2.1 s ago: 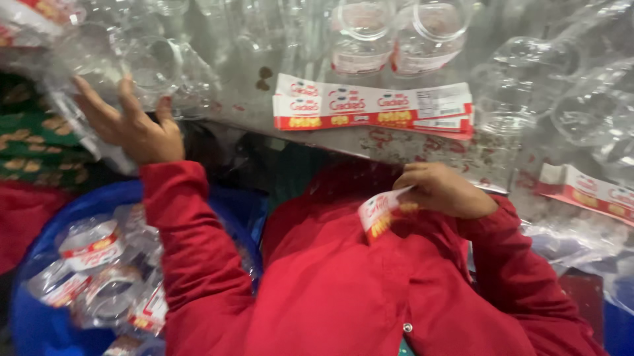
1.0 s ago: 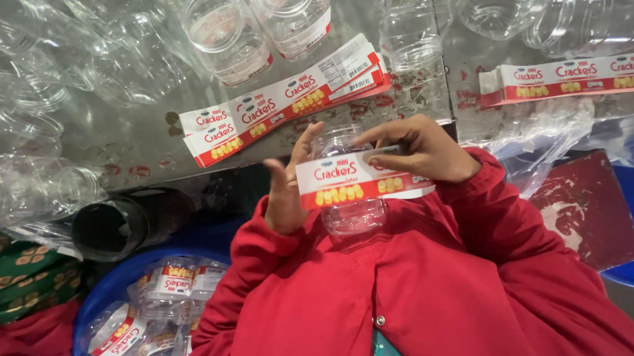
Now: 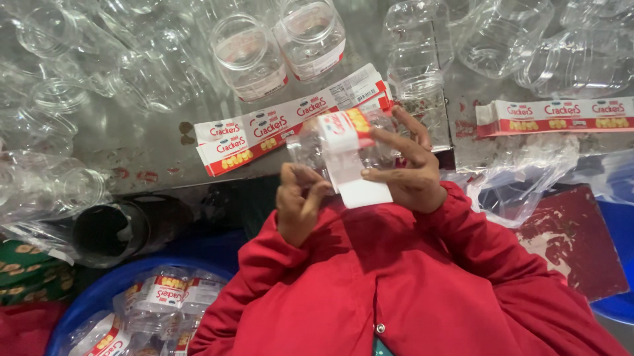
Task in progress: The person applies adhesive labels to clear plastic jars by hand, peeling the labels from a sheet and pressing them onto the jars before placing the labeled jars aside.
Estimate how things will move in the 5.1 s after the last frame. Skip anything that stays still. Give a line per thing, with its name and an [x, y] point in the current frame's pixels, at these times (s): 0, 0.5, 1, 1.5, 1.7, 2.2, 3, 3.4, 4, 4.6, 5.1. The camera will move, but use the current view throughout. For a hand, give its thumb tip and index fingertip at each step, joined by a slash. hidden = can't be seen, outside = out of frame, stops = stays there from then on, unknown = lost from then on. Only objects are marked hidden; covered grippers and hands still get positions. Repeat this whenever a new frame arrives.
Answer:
clear plastic jar: [347, 146] [354, 164] [351, 158] [353, 197] [249, 226] hidden hidden hidden hidden hidden hidden
red and white Crackers label: [347, 148] [364, 162] [358, 162] [356, 205] [257, 231] hidden hidden hidden hidden hidden hidden
labeled clear plastic jar: [248, 57] [248, 57] [245, 45] [338, 109] [209, 136] hidden hidden hidden hidden hidden hidden
labeled clear plastic jar: [311, 38] [311, 38] [310, 30] [370, 109] [237, 123] hidden hidden hidden hidden hidden hidden
red and white Crackers label: hidden hidden hidden hidden hidden [274, 123] [277, 112] [352, 147] [451, 115] [350, 185] [335, 193]
left hand: [324, 180]/[309, 176] [342, 198]/[325, 190] [312, 61]/[299, 5] [338, 174]/[318, 140] [211, 198]/[182, 185] outside [266, 127]/[266, 125] [348, 186]/[336, 179] [316, 158]/[295, 119] [344, 172]/[342, 161] [284, 146]/[288, 151]
right hand: [368, 178]/[365, 175] [385, 151]/[391, 111] [386, 160]/[388, 129] [383, 162]/[367, 132] [355, 200]/[334, 151] [331, 201]/[318, 193] [347, 193]/[337, 187] [365, 157]/[365, 125] [452, 126]/[485, 93] [359, 189]/[357, 186] [349, 198]/[348, 194]

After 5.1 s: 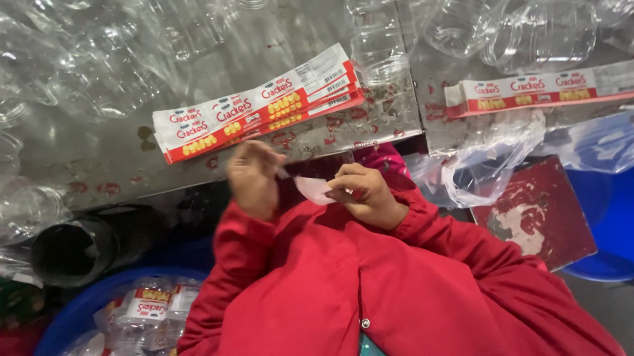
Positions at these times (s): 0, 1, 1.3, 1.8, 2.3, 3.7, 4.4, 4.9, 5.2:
clear plastic jar: [28, 208] [28, 208] [28, 208] [28, 208] outside [300, 201] [323, 192] [313, 185] [307, 148]
red and white Crackers label: [317, 190] [327, 191] [329, 183] [314, 213] [323, 193] [359, 174] [335, 198] [326, 181] [313, 167]
left hand: [263, 143]/[267, 148] [326, 184]/[321, 173] [334, 187]/[332, 175] [110, 180]/[131, 191] outside [291, 174]/[284, 143] [306, 192]/[298, 141] [279, 177]/[276, 182] [297, 188]/[279, 185]
right hand: [333, 194]/[331, 189] [332, 197]/[330, 191] [333, 195]/[337, 191] [345, 241]/[321, 242] [346, 198]/[347, 184] [388, 158]/[383, 147] [354, 185]/[343, 162] [348, 184]/[362, 132] [337, 184]/[336, 167]

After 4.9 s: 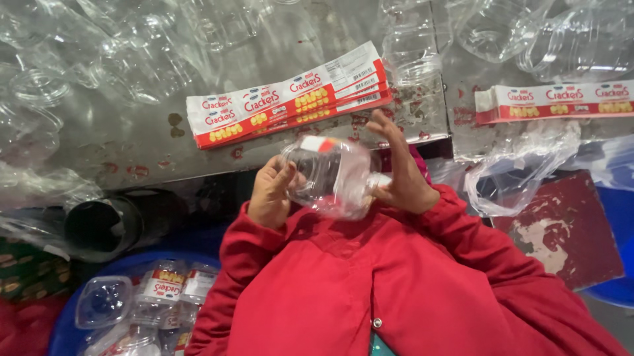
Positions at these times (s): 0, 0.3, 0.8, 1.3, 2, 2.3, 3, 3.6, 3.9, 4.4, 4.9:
clear plastic jar: [329, 176] [325, 139] [324, 176] [258, 116] [355, 169] [350, 171] [80, 135] stops
red and white Crackers label: [342, 173] [330, 158] [333, 141] [289, 135] [363, 168] [361, 170] [109, 140] stops
red and white Crackers label: hidden hidden hidden hidden hidden hidden [289, 100] [289, 100] [284, 99] [359, 163] [333, 177]
left hand: [294, 167]/[291, 173] [312, 179]/[294, 175] [298, 201]/[282, 194] [261, 173]/[238, 171] [337, 196]/[318, 190] [333, 199]/[313, 191] [251, 123]/[237, 100] [288, 110]/[287, 112] [288, 113]/[286, 110] [343, 184]/[339, 182] [332, 158]/[332, 148]
right hand: [363, 179]/[381, 126] [353, 177]/[354, 159] [386, 144]/[412, 96] [345, 196]/[350, 144] [374, 166]/[372, 155] [385, 145]/[381, 127] [369, 164]/[360, 160] [363, 178]/[354, 174] [358, 180]/[349, 176] [370, 159]/[367, 137] [344, 179]/[345, 178]

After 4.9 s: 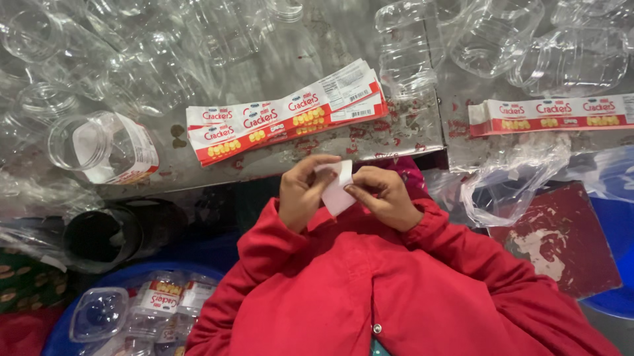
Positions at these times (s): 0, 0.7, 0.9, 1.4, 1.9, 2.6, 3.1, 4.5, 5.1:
clear plastic jar: [151, 84] [151, 84] [151, 84] [151, 84] [151, 84] [151, 84] [151, 84] [151, 84] [69, 45]
red and white Crackers label: [338, 188] [349, 195] [334, 191] [349, 199] [365, 173] [333, 194] [356, 182] [333, 229] [449, 146]
left hand: [336, 170]/[337, 160] [347, 189]/[346, 180] [310, 157]/[315, 163] [345, 185]/[345, 179] [350, 200]/[348, 161] [330, 177]/[332, 173] [347, 198]/[341, 191] [82, 207]/[81, 206] [116, 20]/[51, 47]
right hand: [348, 190]/[349, 189] [348, 193]/[350, 189] [349, 197]/[348, 195] [350, 194]/[349, 189] [380, 168]/[381, 159] [340, 190]/[341, 181] [343, 200]/[341, 197] [340, 235]/[315, 223] [437, 142]/[436, 123]

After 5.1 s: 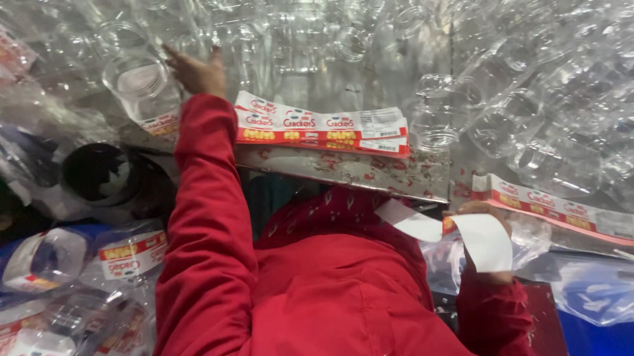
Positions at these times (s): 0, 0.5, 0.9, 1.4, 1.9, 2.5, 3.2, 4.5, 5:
clear plastic jar: [203, 54] [320, 202] [351, 241] [361, 242] [360, 243] [367, 197] [316, 135] [221, 83] [221, 83]
red and white Crackers label: [461, 229] [439, 236] [402, 226] [370, 245] [364, 249] [374, 199] [328, 131] [232, 96] [232, 96]
red and white Crackers label: hidden hidden hidden hidden hidden hidden [326, 139] [319, 140] [357, 227]
left hand: [216, 47]/[157, 47] [315, 174]/[298, 174] [347, 223]/[346, 187] [338, 220]/[352, 188] [344, 236]/[350, 193] [346, 224]/[326, 214] [319, 166]/[313, 174] [330, 150]/[330, 149] [351, 246]/[349, 222]
right hand: [449, 224]/[452, 209] [445, 228]/[445, 209] [423, 214]/[420, 210] [392, 236]/[386, 226] [385, 246]/[387, 232] [371, 238]/[378, 230] [396, 218]/[394, 203] [356, 251]/[344, 246] [360, 234]/[363, 219]

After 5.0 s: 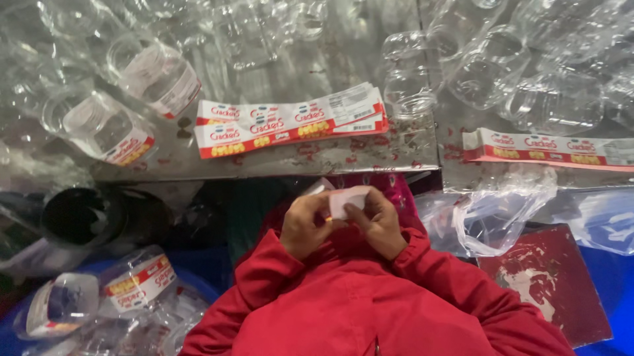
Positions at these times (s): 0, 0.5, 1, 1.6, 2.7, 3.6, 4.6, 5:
red and white Crackers label: [342, 201] [327, 203] [326, 212] [325, 211] [330, 210] [322, 212] stops
left hand: [340, 222]/[332, 198] [340, 211]/[337, 201] [318, 203]/[315, 199] [295, 188]/[297, 189] [269, 180]/[269, 177] [311, 203]/[307, 195] [218, 188]/[224, 190] [87, 208]/[86, 208]
right hand: [347, 207]/[348, 190] [340, 217]/[338, 211] [342, 220]/[340, 212] [339, 224]/[340, 218] [344, 218]/[343, 215] [332, 219]/[333, 204] [333, 225]/[330, 219] [328, 225]/[326, 219]

